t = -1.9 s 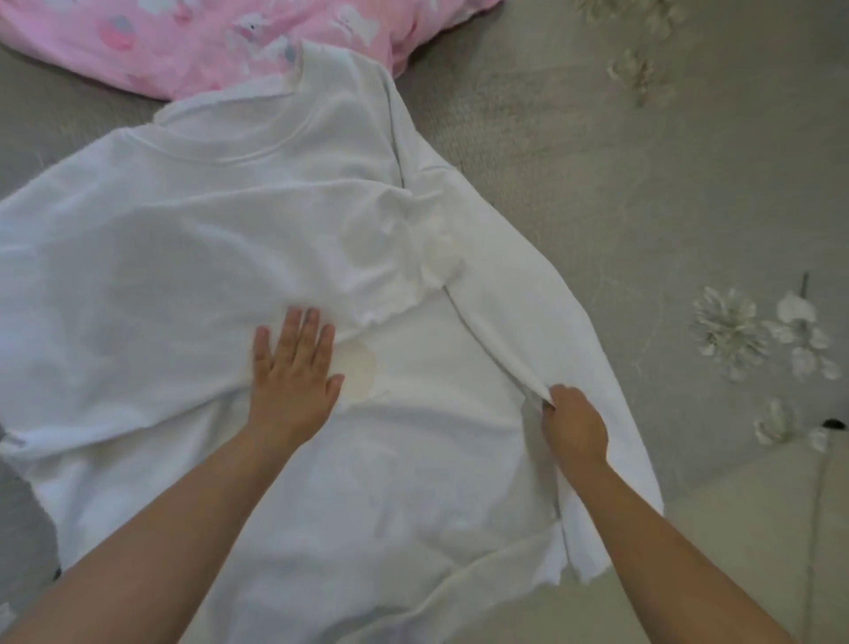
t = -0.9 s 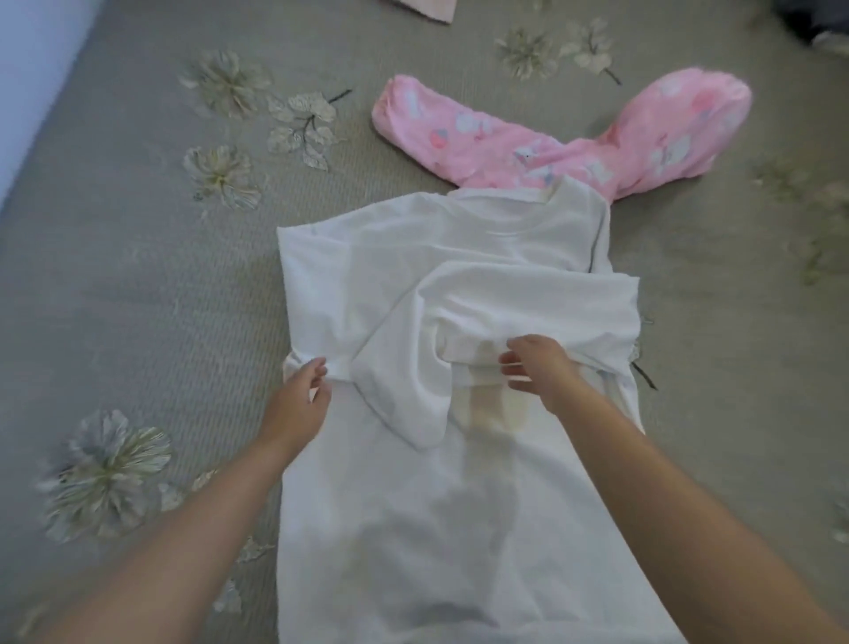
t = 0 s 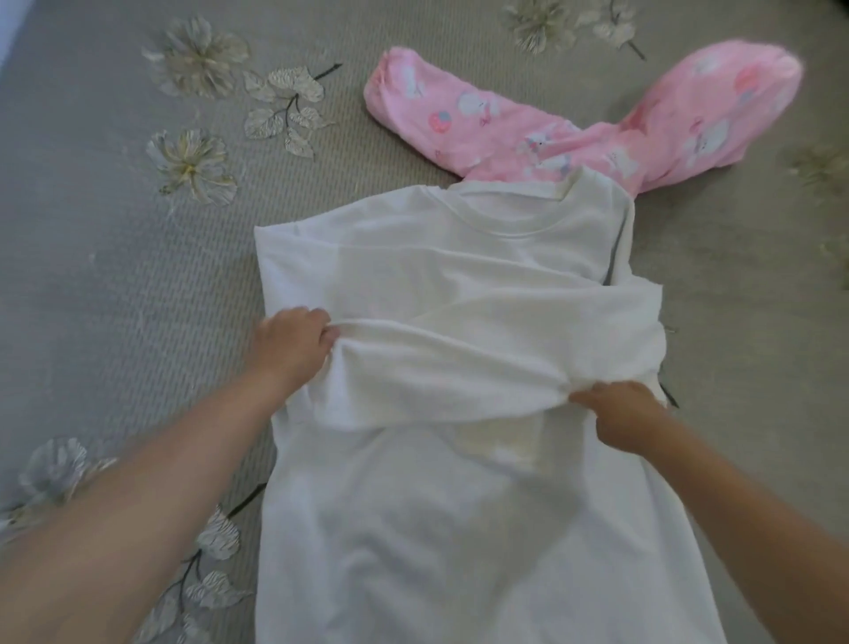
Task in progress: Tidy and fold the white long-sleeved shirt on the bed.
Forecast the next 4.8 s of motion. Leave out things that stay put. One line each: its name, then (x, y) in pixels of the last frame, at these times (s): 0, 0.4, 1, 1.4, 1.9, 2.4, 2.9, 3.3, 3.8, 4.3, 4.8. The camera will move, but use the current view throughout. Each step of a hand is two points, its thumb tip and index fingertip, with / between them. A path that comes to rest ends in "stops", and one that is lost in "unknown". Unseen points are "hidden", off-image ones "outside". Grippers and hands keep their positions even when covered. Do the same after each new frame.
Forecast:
white long-sleeved shirt: (464, 425) (472, 400) (474, 361) (472, 366) (486, 360) (481, 362) (488, 382) (481, 421) (475, 472) (475, 479) (494, 515)
left hand: (332, 321)/(316, 323) (330, 287)/(327, 288) (384, 268)/(377, 251) (468, 303)/(445, 288) (460, 300)/(437, 280) (460, 297)/(438, 277) (477, 335)/(443, 297) (455, 448)/(418, 403) outside/(441, 640) outside outside
right hand: (596, 411)/(564, 390) (564, 309)/(556, 292) (599, 278)/(594, 277) (631, 290)/(629, 294) (704, 252)/(708, 253) (653, 276)/(672, 264) (671, 380)/(664, 400) (637, 437)/(655, 419) outside/(587, 639) outside/(602, 641) outside

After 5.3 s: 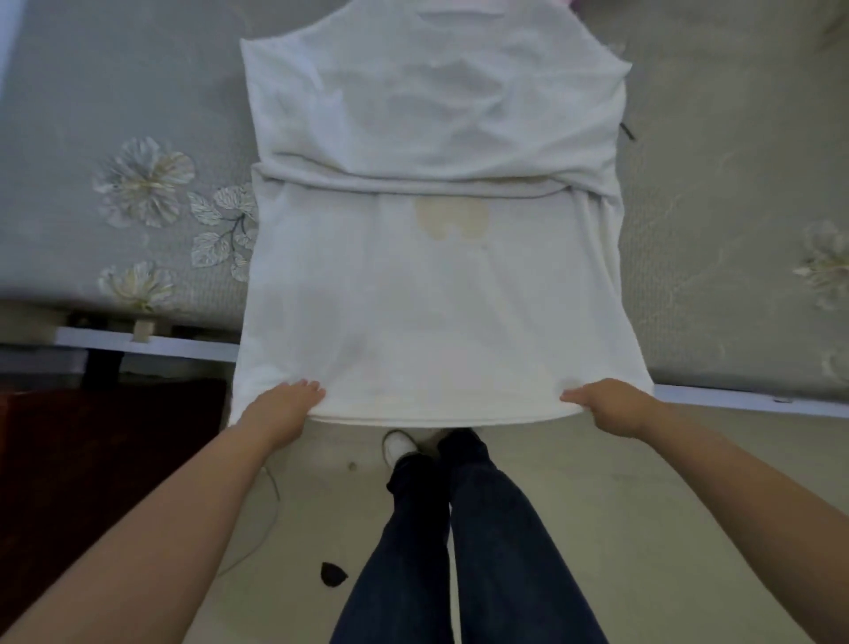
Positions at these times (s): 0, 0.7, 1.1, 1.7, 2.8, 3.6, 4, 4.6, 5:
white long-sleeved shirt: (438, 219) (427, 209) (448, 151) (458, 184) (393, 107) (346, 159) (356, 158) (470, 113) outside
left hand: (290, 403)/(325, 377) (192, 199)/(204, 200) (258, 35)/(261, 48) (505, 106)/(520, 97) outside/(397, 11) (231, 148)/(276, 144) (254, 135)/(280, 149) (448, 7)/(473, 26) outside
right hand: (597, 407)/(559, 388) (657, 159)/(643, 176) (604, 56)/(593, 71) (600, 211)/(631, 221) (391, 208)/(405, 169) (207, 235)/(292, 231) (261, 242)/(297, 231) (514, 259)/(559, 205) outside

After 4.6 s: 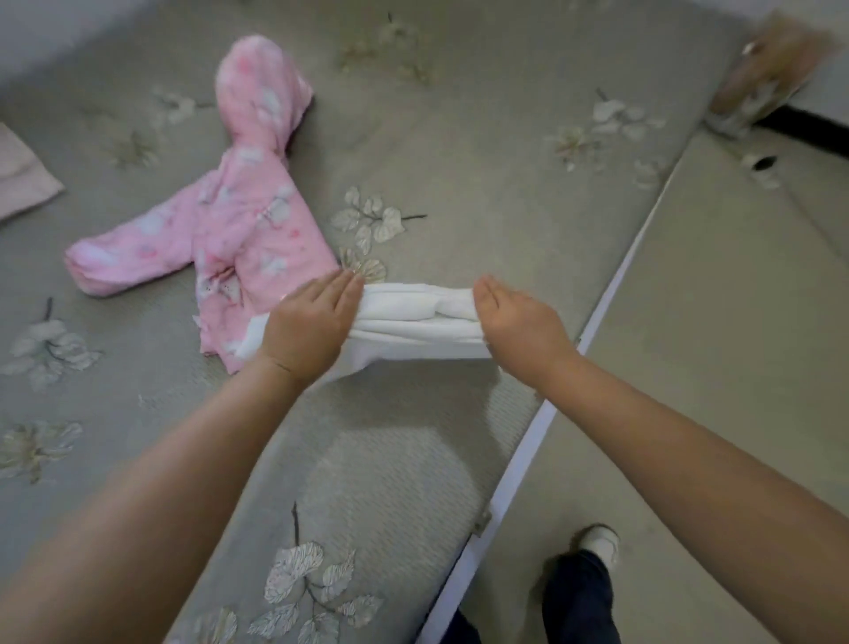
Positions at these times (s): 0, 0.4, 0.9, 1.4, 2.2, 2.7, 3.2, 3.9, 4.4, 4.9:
white long-sleeved shirt: (405, 325) (844, 108) outside outside outside outside outside outside outside outside
left hand: (333, 302)/(346, 290) (720, 79)/outside outside outside outside outside outside outside outside outside
right hand: (524, 352)/(505, 300) outside outside outside outside outside outside outside outside outside

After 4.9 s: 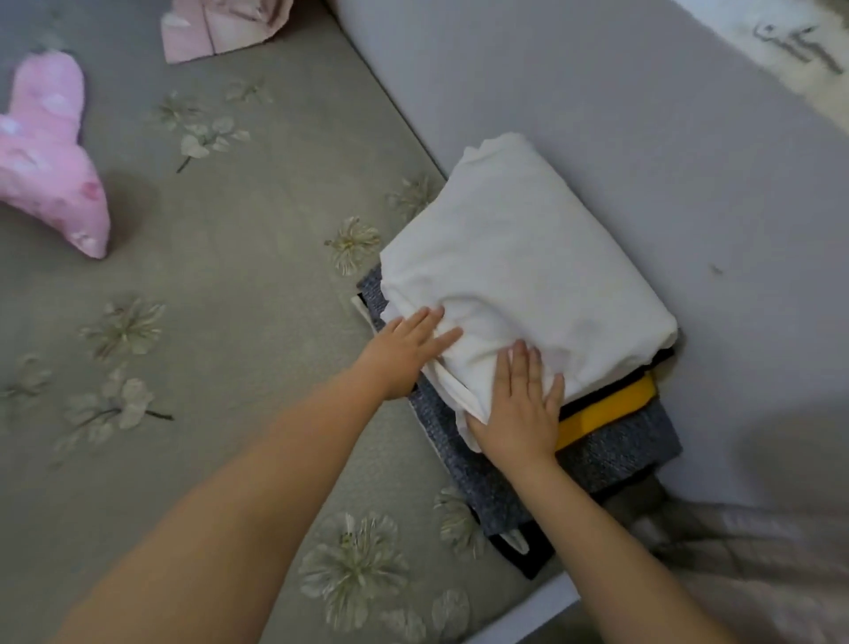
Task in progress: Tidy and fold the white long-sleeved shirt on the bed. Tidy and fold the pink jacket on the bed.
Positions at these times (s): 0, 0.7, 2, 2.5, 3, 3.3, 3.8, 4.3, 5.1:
white long-sleeved shirt: (517, 279) (409, 303) stops
pink hooded jacket: (46, 159) (46, 159) (46, 159) (46, 159) (12, 190) (43, 247) (89, 369) (113, 497) (185, 530)
left hand: (409, 360)/(455, 321) outside outside (21, 327)/(9, 305) (23, 325)/(8, 305) (8, 352)/outside (61, 449)/(80, 439) outside (75, 628)/outside
right hand: (462, 406)/(508, 342) outside (78, 354)/(94, 321) (74, 291)/(112, 266) (85, 292)/(104, 298) (119, 390)/(114, 392) (148, 474)/(148, 481) (29, 552)/(84, 490) (263, 560)/(285, 564)

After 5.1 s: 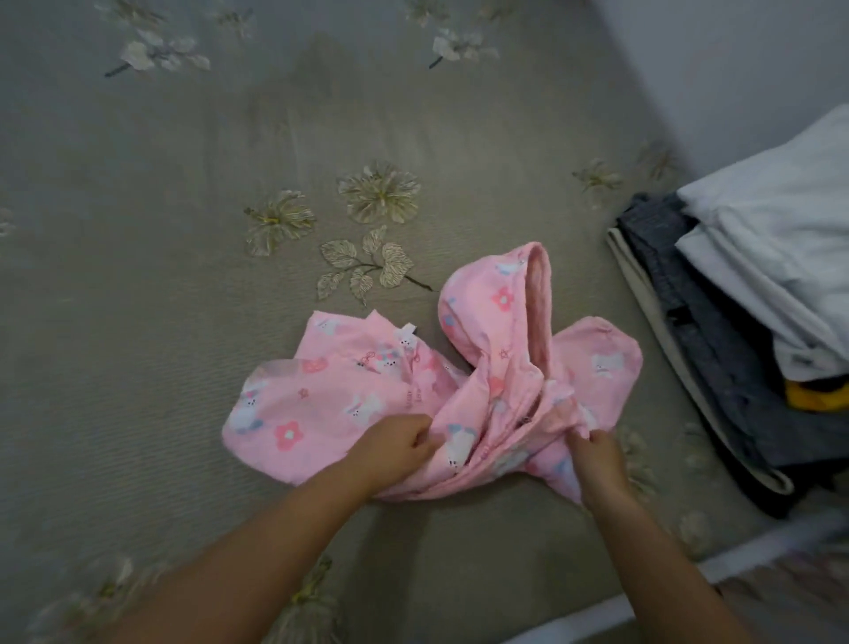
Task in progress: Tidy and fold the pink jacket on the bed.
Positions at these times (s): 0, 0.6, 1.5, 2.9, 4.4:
pink hooded jacket: (451, 392) (466, 160) hidden (209, 496) (157, 450)
left hand: (443, 432)/(426, 449) outside unknown
right hand: (573, 429)/(575, 442) (766, 95)/(752, 75) unknown

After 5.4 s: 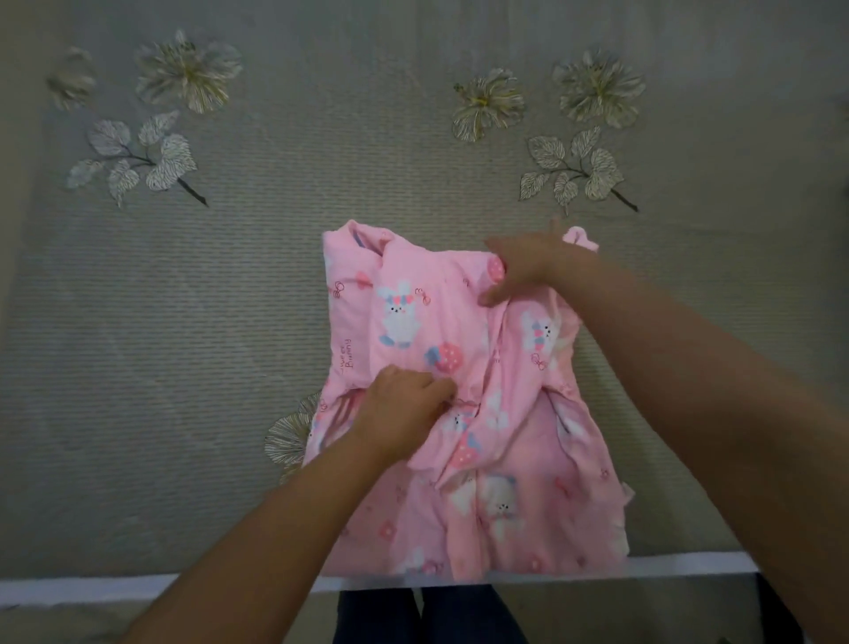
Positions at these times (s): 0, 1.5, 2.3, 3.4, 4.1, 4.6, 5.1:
pink hooded jacket: (458, 405) (469, 307) (472, 300) (765, 384) outside outside outside
left hand: (447, 402)/(445, 400) (427, 393)/(427, 312) (427, 377)/(429, 321) (707, 334)/(707, 320) outside outside outside
right hand: (481, 305)/(488, 254) (503, 339)/(492, 343) (512, 328)/(488, 313) (820, 434)/(835, 423) outside outside outside

